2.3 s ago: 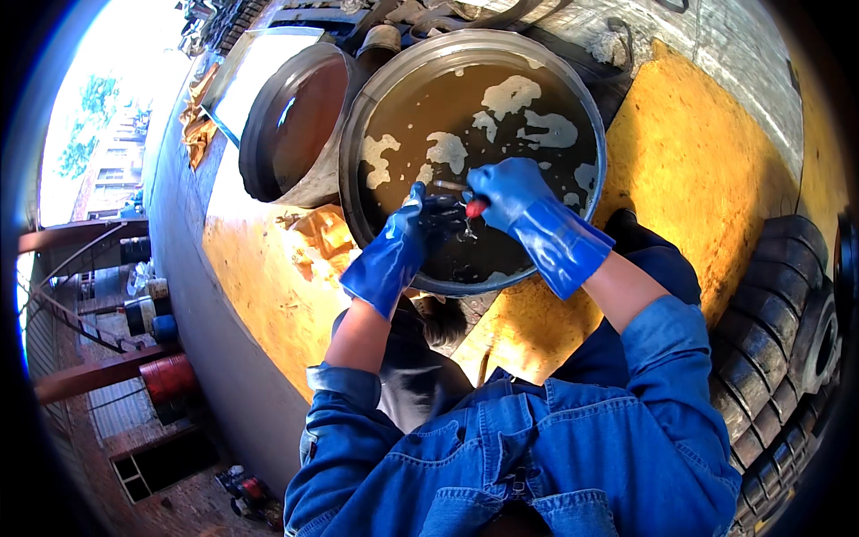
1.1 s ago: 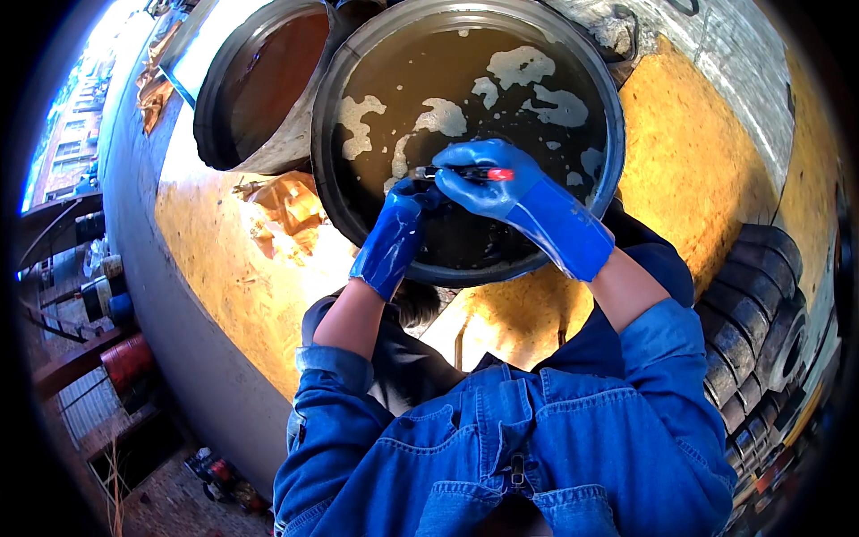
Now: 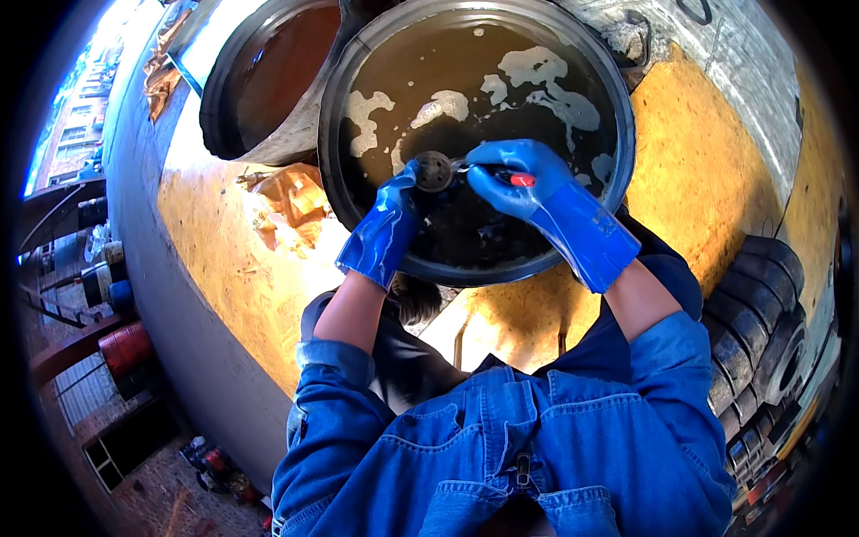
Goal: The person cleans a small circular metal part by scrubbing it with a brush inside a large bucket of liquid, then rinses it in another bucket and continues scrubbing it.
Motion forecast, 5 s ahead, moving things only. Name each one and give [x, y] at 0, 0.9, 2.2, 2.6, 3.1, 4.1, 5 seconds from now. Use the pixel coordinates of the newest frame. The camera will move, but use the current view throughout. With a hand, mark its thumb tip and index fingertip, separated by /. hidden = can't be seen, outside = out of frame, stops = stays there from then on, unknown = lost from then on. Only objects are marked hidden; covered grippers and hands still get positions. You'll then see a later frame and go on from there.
paintbrush with red-tipped handle: [486, 170] [511, 154] [513, 143] [543, 138] [510, 135] [518, 142] [514, 147]
left hand: [415, 162]/[436, 155] [419, 179]/[432, 150] [442, 179]/[441, 161] [468, 202]/[467, 180] [464, 209]/[461, 198] [440, 201]/[440, 190] [426, 214]/[428, 205]
right hand: [473, 181]/[467, 170] [494, 154]/[489, 149] [502, 140]/[502, 146] [521, 137]/[523, 143] [515, 139]/[514, 143] [513, 145]/[516, 152] [510, 150]/[514, 156]

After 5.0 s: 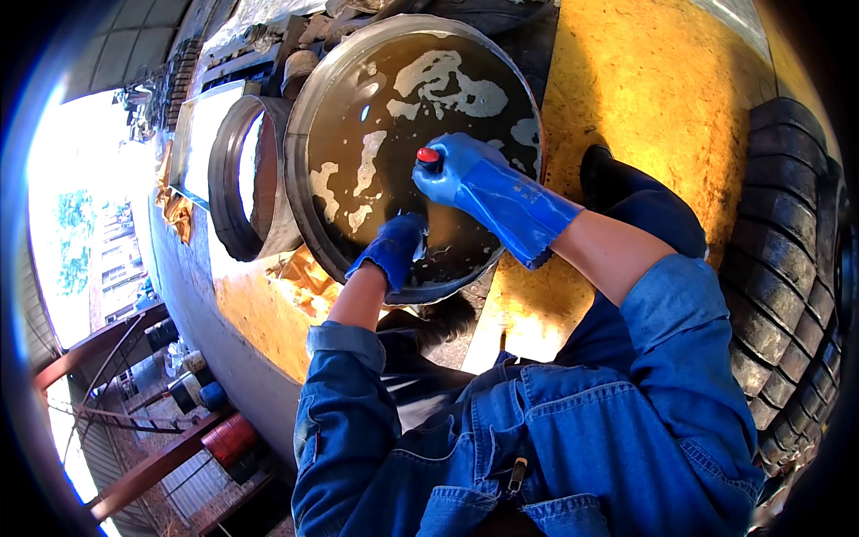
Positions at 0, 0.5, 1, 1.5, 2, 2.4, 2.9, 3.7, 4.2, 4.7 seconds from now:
paintbrush with red-tipped handle: [429, 162] [434, 166] [435, 168] [437, 176] [390, 199] [403, 190] [406, 198] [433, 177] [438, 187] [406, 209]
small round perforated metal part: hidden hidden hidden hidden hidden [388, 223] [410, 213] [404, 191] [416, 207] [397, 207]
left hand: [421, 242]/[422, 233] [428, 238]/[430, 234] [435, 237]/[436, 228] [421, 234]/[422, 232] [394, 223]/[397, 212] [391, 218]/[395, 205] [392, 206]/[413, 197] [390, 194]/[399, 189] [395, 198]/[420, 196] [383, 206]/[395, 192]
right hand: [424, 168]/[436, 169] [428, 173]/[441, 173] [429, 177]/[442, 178] [444, 186]/[452, 182] [373, 217]/[383, 207] [390, 204]/[400, 201] [395, 208]/[395, 202] [409, 206]/[422, 203] [438, 190]/[430, 184] [395, 217]/[388, 208]

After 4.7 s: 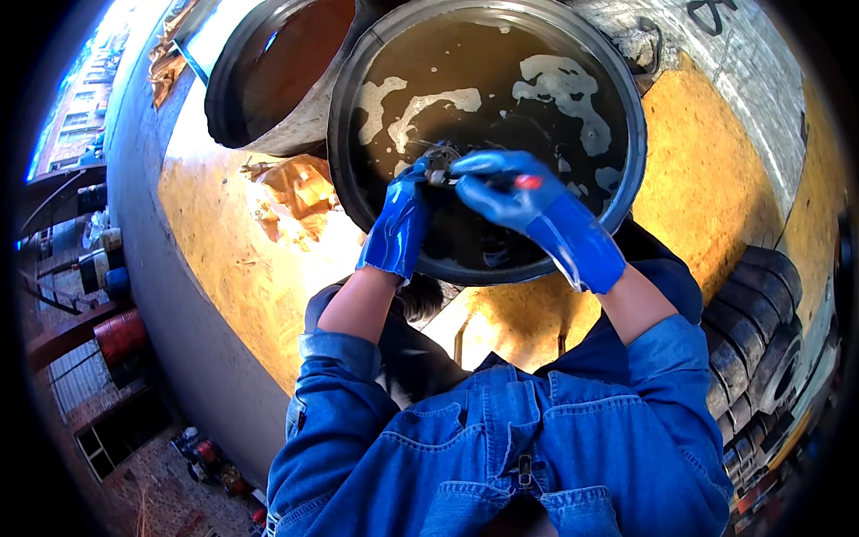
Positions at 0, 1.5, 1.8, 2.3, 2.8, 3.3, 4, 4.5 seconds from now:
paintbrush with red-tipped handle: [486, 179] [496, 167] [507, 159] [517, 150] [491, 165] [513, 238] [546, 206] [552, 203]
small round perforated metal part: [438, 166] [468, 196] [463, 188] [453, 175] [437, 162] [425, 150] [477, 159] [237, 200]
left hand: [427, 158]/[442, 151] [466, 192]/[475, 191] [468, 197]/[472, 186] [452, 185]/[458, 173] [438, 169]/[439, 158] [427, 160]/[430, 143] [466, 163]/[462, 150] [242, 196]/[254, 194]
right hand: [471, 180]/[464, 167] [480, 173]/[475, 171] [494, 159]/[492, 162] [496, 152]/[498, 147] [482, 166]/[480, 158] [505, 235]/[502, 220] [531, 209]/[535, 200] [536, 207]/[542, 199]

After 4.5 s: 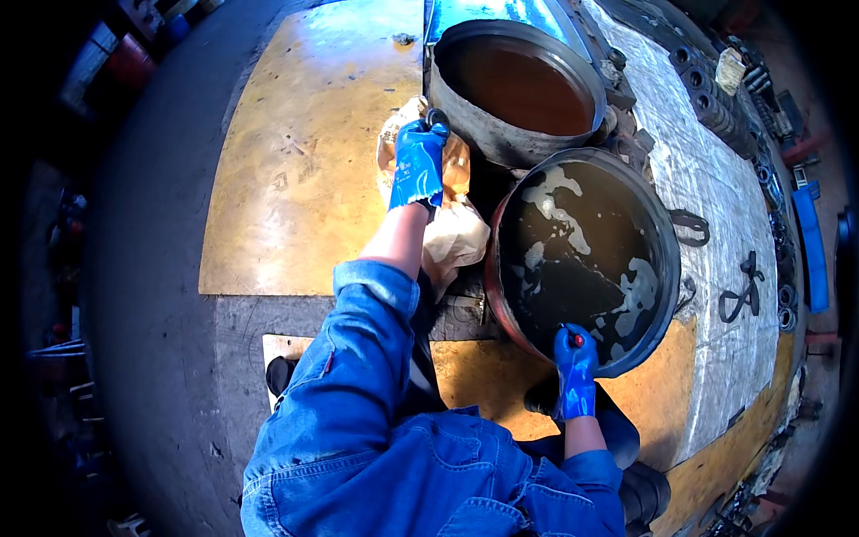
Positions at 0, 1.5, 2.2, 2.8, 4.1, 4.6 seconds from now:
paintbrush with red-tipped handle: [572, 336] [610, 308] [601, 303] [600, 297] [595, 280] [581, 292]
left hand: [448, 124]/[447, 133] [512, 214]/[521, 203] [468, 216]/[466, 211] [477, 232]/[476, 227] [538, 264]/[544, 257] [543, 263]/[548, 255]
right hand: [562, 330]/[566, 328] [610, 306]/[606, 305] [602, 305]/[598, 303] [600, 305]/[596, 303] [589, 279]/[581, 286] [579, 290]/[574, 295]

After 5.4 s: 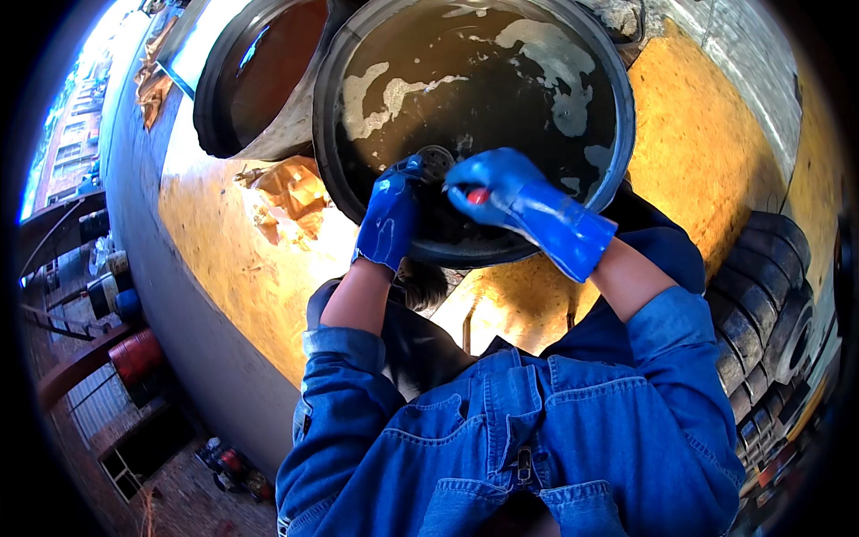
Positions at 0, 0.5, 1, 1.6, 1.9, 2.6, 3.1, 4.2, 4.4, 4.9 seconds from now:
paintbrush with red-tipped handle: [464, 189] [484, 144] [496, 138] [506, 141] [461, 188] [494, 147] [483, 143] [497, 148] [505, 210] [517, 205]
small round perforated metal part: [434, 164] [430, 166] [438, 165] [422, 176] [421, 180] [428, 177] [436, 177] [412, 160] hidden hidden
left hand: [420, 162]/[434, 158] [412, 163]/[427, 155] [416, 157]/[431, 152] [399, 146]/[434, 139] [402, 150]/[430, 144] [400, 146]/[437, 145] [394, 143]/[446, 144] [384, 139]/[422, 134] [426, 147]/[430, 127] [466, 165]/[460, 144]
right hand: [460, 187]/[454, 180] [467, 155]/[461, 144] [486, 131]/[479, 138] [491, 140]/[493, 146] [444, 192]/[435, 181] [480, 149]/[482, 146] [459, 155]/[456, 145] [482, 151]/[480, 137] [495, 201]/[488, 185] [503, 200]/[501, 186]

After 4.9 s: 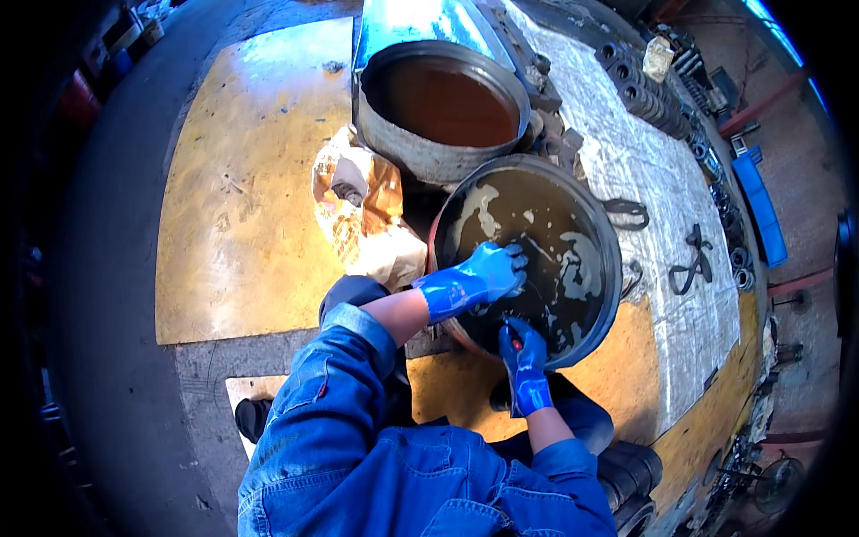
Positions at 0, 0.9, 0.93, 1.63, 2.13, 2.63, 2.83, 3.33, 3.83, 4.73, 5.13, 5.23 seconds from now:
paintbrush with red-tipped handle: [513, 336] [516, 334] [515, 335] [516, 335] [513, 334] [505, 333] [511, 326] [537, 306] [539, 309] [532, 308] stops
left hand: [513, 291]/[519, 278] [498, 306]/[507, 295] [498, 305]/[507, 294] [502, 266]/[503, 257] [352, 150]/[358, 151] [434, 181]/[433, 179] [478, 244]/[479, 234] [458, 261]/[459, 238] [426, 242]/[424, 238] [425, 229]/[421, 229] [427, 233]/[425, 226] [438, 239]/[435, 233]
right hand: [508, 327]/[511, 319] [507, 330]/[513, 328] [507, 330]/[513, 328] [508, 330]/[513, 328] [505, 330]/[509, 328] [503, 329]/[504, 328] [503, 322]/[505, 315] [539, 310]/[537, 306] [541, 315]/[538, 312] [536, 316]/[535, 312] stops

